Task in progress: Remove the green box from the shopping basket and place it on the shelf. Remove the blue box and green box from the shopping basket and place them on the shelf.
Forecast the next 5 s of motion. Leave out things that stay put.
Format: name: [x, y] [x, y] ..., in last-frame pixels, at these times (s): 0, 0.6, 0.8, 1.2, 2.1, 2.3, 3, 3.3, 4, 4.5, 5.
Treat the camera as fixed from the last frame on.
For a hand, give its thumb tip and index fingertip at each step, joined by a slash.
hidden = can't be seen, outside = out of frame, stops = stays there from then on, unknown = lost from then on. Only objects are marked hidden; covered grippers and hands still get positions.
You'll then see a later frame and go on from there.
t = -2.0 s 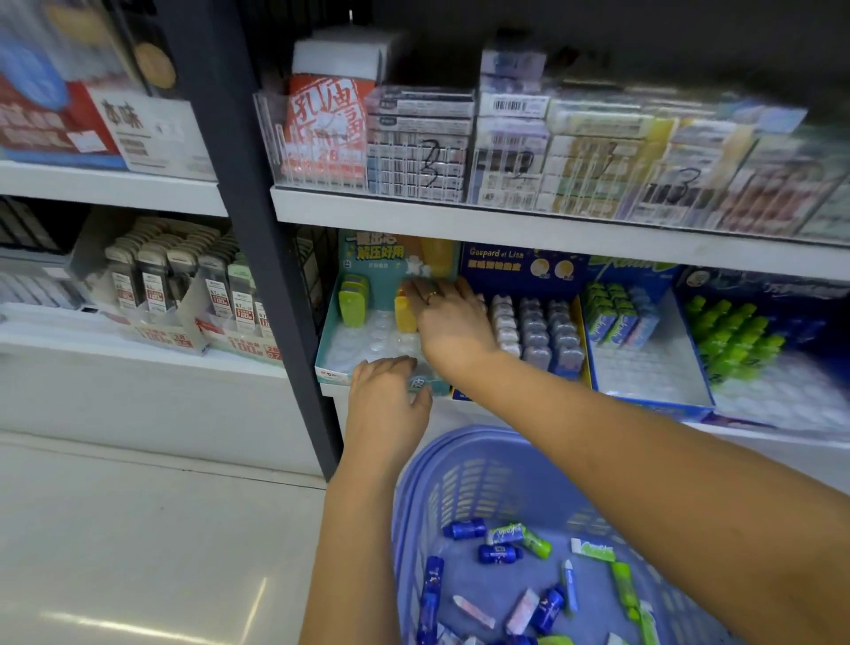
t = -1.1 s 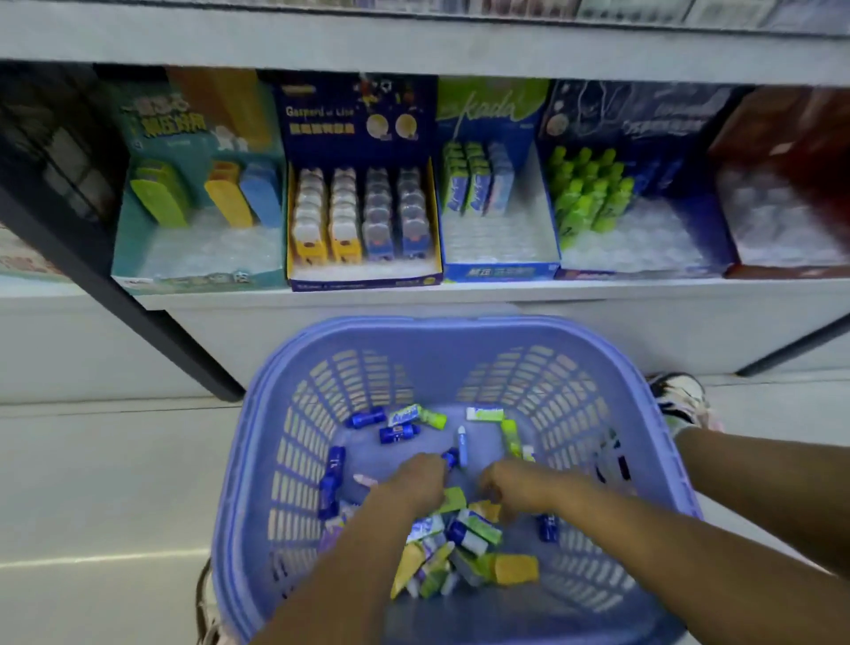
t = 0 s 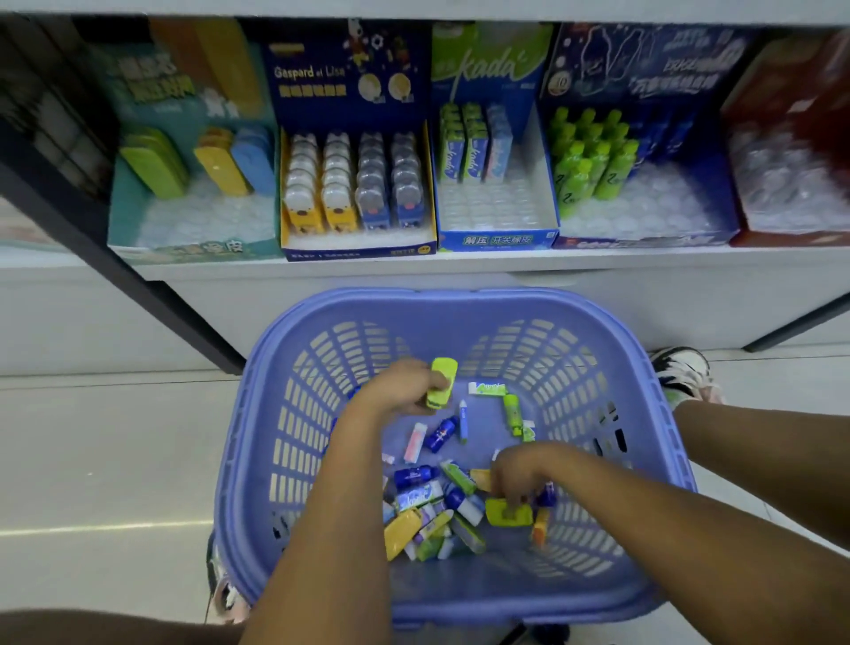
lime green box: [509, 512] [349, 254] [265, 221] [153, 105] [183, 156] [180, 159] hidden hidden hidden hidden hidden
lime green box: [442, 382] [279, 274] [210, 253] [123, 241] [124, 252] [129, 248] [148, 151] [189, 165] stops
left hand: [445, 385]/[441, 386] [320, 249]/[347, 278] [272, 245]/[240, 269] [142, 209]/[181, 250] [134, 217]/[184, 248] [147, 221]/[159, 242] [167, 194]/[137, 162] [224, 227]/[211, 207] [205, 229]/[199, 206] [395, 395]/[390, 402] [433, 494]/[416, 482]
right hand: [510, 504]/[515, 498] [366, 276]/[352, 248] [307, 226]/[269, 192] [162, 103]/[153, 68] [185, 118]/[189, 113] [180, 134]/[198, 134] [151, 143]/[135, 112] [176, 152]/[172, 130] [190, 156]/[162, 129] [459, 432]/[449, 417] [467, 481]/[457, 474]

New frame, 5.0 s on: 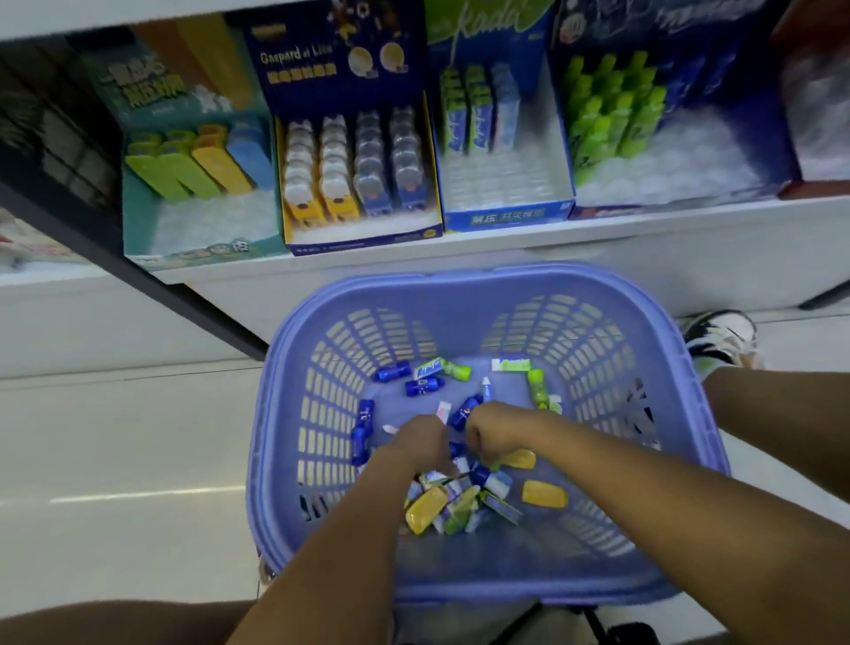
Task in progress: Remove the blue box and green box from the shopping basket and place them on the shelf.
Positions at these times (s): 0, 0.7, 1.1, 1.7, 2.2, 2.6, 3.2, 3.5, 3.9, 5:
green and blue Kada box: hidden hidden [448, 386] [419, 228] [452, 131] [452, 132] [456, 137] stops
green and blue Kada box: hidden [417, 406] [383, 373] [383, 248] [414, 247] [422, 220] [416, 218] [422, 213] [434, 203] [481, 137]
left hand: [458, 473]/[442, 460] [433, 392]/[431, 404] [408, 352]/[408, 367] [414, 238]/[426, 255] [395, 215]/[438, 226] [427, 225]/[443, 216] [421, 219]/[428, 211] [427, 219]/[431, 207] [440, 207]/[441, 197] [509, 230]/[496, 174]
right hand: [492, 459]/[483, 451] [477, 510]/[480, 505] [450, 370]/[451, 373] [424, 231]/[416, 203] [461, 125]/[459, 106] [457, 127]/[456, 102] [463, 109]/[470, 103] [465, 121]/[471, 121] [461, 138]/[466, 105] [485, 120]/[483, 107]

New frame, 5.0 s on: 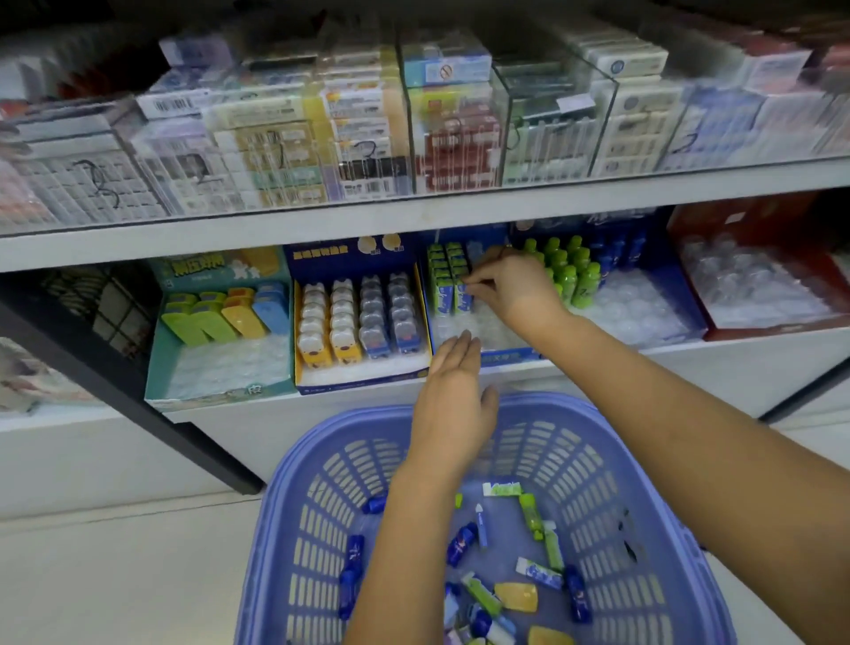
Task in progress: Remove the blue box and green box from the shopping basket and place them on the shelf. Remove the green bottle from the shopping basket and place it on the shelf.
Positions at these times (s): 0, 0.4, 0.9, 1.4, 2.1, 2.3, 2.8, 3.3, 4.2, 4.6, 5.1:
small green bottle: [531, 515] [531, 515] [510, 512] [489, 508] [565, 427] [575, 407] [599, 373] [586, 338] [573, 307] stops
small green bottle: [458, 500] [458, 500] [458, 500] [447, 513] [520, 453] [534, 437] [547, 395] [534, 379] [520, 388] [543, 347] [632, 269]
left hand: [492, 372]/[477, 326] [443, 492]/[447, 485] [428, 548]/[423, 549] [433, 505]/[440, 492] [557, 424]/[557, 434] [566, 404]/[581, 412] [591, 391]/[585, 388] [577, 368]/[561, 358] [512, 358]/[538, 356] [529, 357]/[531, 349] [602, 364]/[589, 317]
right hand: [465, 285]/[463, 274] [492, 482]/[499, 473] [522, 516]/[526, 514] [484, 505]/[490, 504] [540, 399]/[581, 412] [563, 362]/[586, 394] [614, 381]/[601, 345] [596, 321]/[600, 315] [566, 300]/[570, 281] [583, 289]/[587, 289] [622, 261]/[636, 258]

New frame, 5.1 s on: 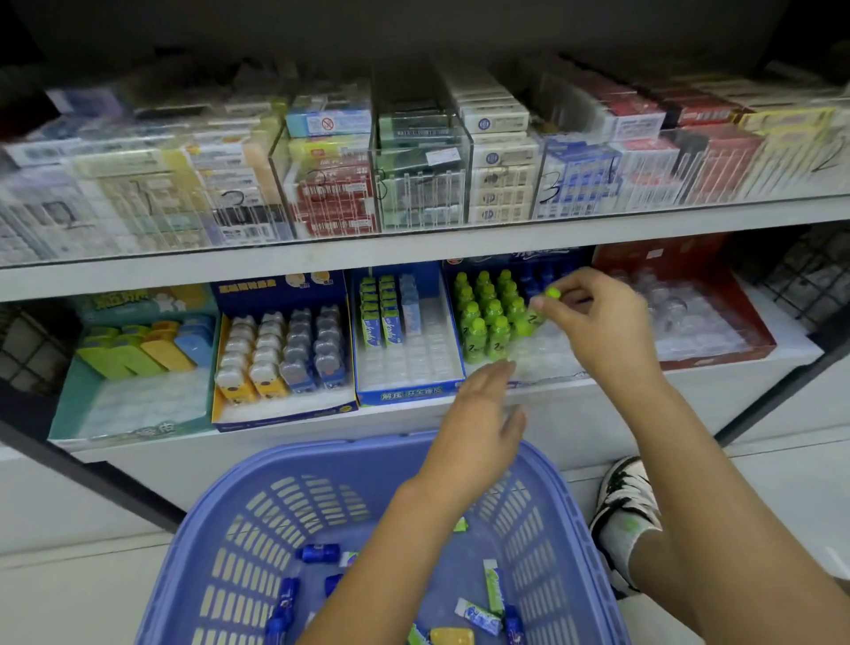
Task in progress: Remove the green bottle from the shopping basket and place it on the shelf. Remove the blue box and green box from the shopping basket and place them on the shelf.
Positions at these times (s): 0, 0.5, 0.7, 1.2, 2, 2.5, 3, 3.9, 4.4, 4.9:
small green bottle: [542, 305] [522, 336] stops
green and blue Kada box: [493, 586] [493, 586] [493, 586] [493, 586] [471, 582] [393, 506] [394, 401] [373, 330] [367, 337] [371, 339]
green and blue Kada box: [478, 616] [478, 616] [478, 616] [478, 616] [423, 540] [386, 489] [315, 421] [321, 413] [352, 423] [405, 318]
left hand: [516, 397]/[507, 350] [514, 422]/[506, 359] [515, 424]/[510, 365] [390, 626]/[387, 610] [405, 644]/outside [393, 511]/[402, 510] [304, 415]/[333, 417] [308, 413]/[332, 408] [343, 430]/[343, 438] [394, 403]/[378, 356]
right hand: [532, 296]/[546, 294] [510, 332]/[526, 319] [512, 333]/[528, 318] [465, 548]/[472, 512] [457, 572]/[472, 542] [373, 489]/[388, 487] [387, 403]/[373, 394] [368, 326]/[368, 316] [356, 348]/[344, 320] [393, 325]/[387, 301]

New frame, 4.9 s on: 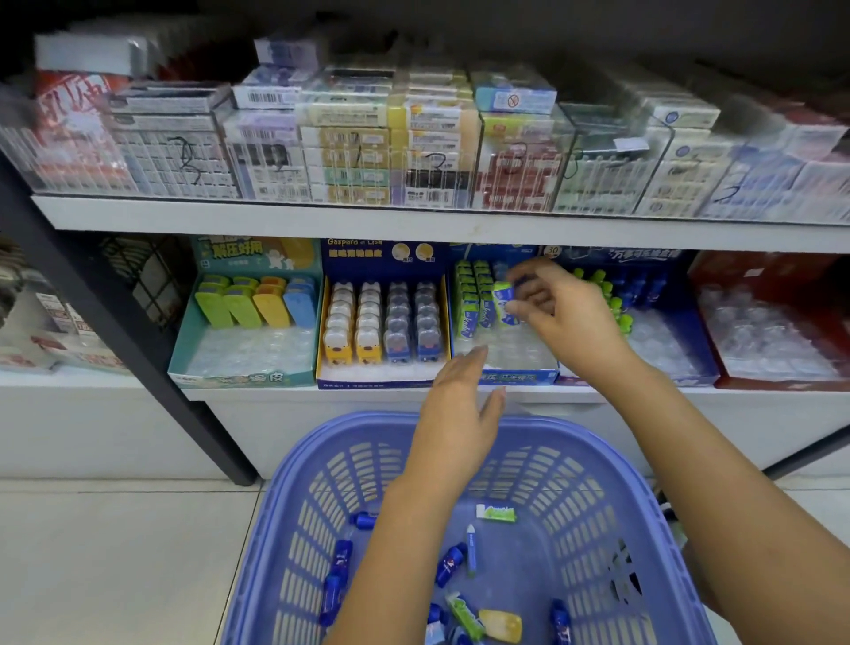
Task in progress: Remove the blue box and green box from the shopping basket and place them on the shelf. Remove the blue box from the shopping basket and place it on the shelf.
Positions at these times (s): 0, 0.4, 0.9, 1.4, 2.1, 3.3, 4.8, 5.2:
green and blue Kada box: [505, 303] [490, 313] [486, 321] [489, 318] [489, 318] hidden hidden hidden
green and blue Kada box: [497, 513] [497, 513] [497, 513] [497, 513] [489, 537] [478, 322] [469, 330] [469, 330]
green and blue Kada box: hidden hidden hidden hidden [425, 537] [464, 399] [497, 322] [499, 317]
left hand: [500, 382]/[483, 336] [502, 394]/[483, 343] [498, 400]/[487, 348] [433, 509]/[439, 503] [415, 541]/[412, 522] [456, 376]/[482, 402] [507, 401]/[497, 347] [507, 401]/[497, 346]
right hand: [505, 307]/[504, 284] [496, 310]/[499, 297] [495, 317]/[499, 305] [480, 496]/[487, 484] [498, 530]/[498, 524] [481, 318]/[484, 307] [503, 312]/[500, 301] [505, 308]/[502, 297]

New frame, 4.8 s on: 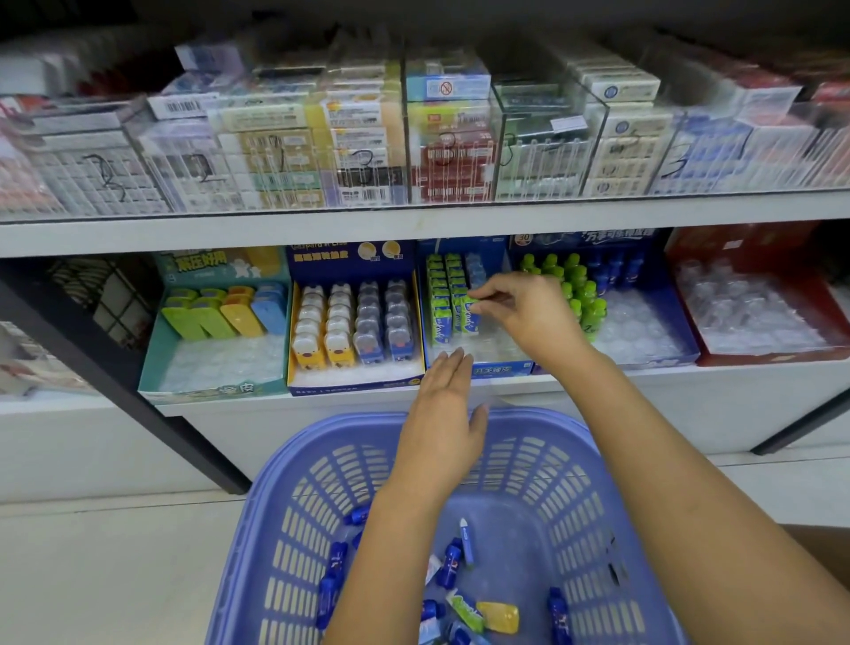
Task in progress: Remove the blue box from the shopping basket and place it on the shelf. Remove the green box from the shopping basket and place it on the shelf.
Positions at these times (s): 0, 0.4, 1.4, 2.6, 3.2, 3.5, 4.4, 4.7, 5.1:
green and blue Kada box: [465, 610] [465, 610] [465, 610] [458, 531] [482, 372] [469, 314] [447, 327] [440, 332] [440, 332]
green and blue Kada box: [466, 541] [466, 541] [466, 541] [445, 551] [433, 408] [413, 384] [429, 352] [469, 317] [468, 324]
left hand: [481, 395]/[468, 341] [481, 395]/[468, 340] [423, 472]/[430, 463] [437, 576]/[430, 573] [450, 375]/[479, 401] [404, 362]/[447, 372] [439, 354]/[429, 334] [459, 360]/[448, 323] [466, 394]/[461, 348]
right hand: [472, 305]/[469, 294] [474, 300]/[471, 290] [450, 478]/[449, 459] [459, 523]/[464, 532] [480, 354]/[462, 349] [470, 313]/[467, 293] [432, 339]/[439, 332] [481, 309]/[483, 297] [477, 318]/[475, 310]

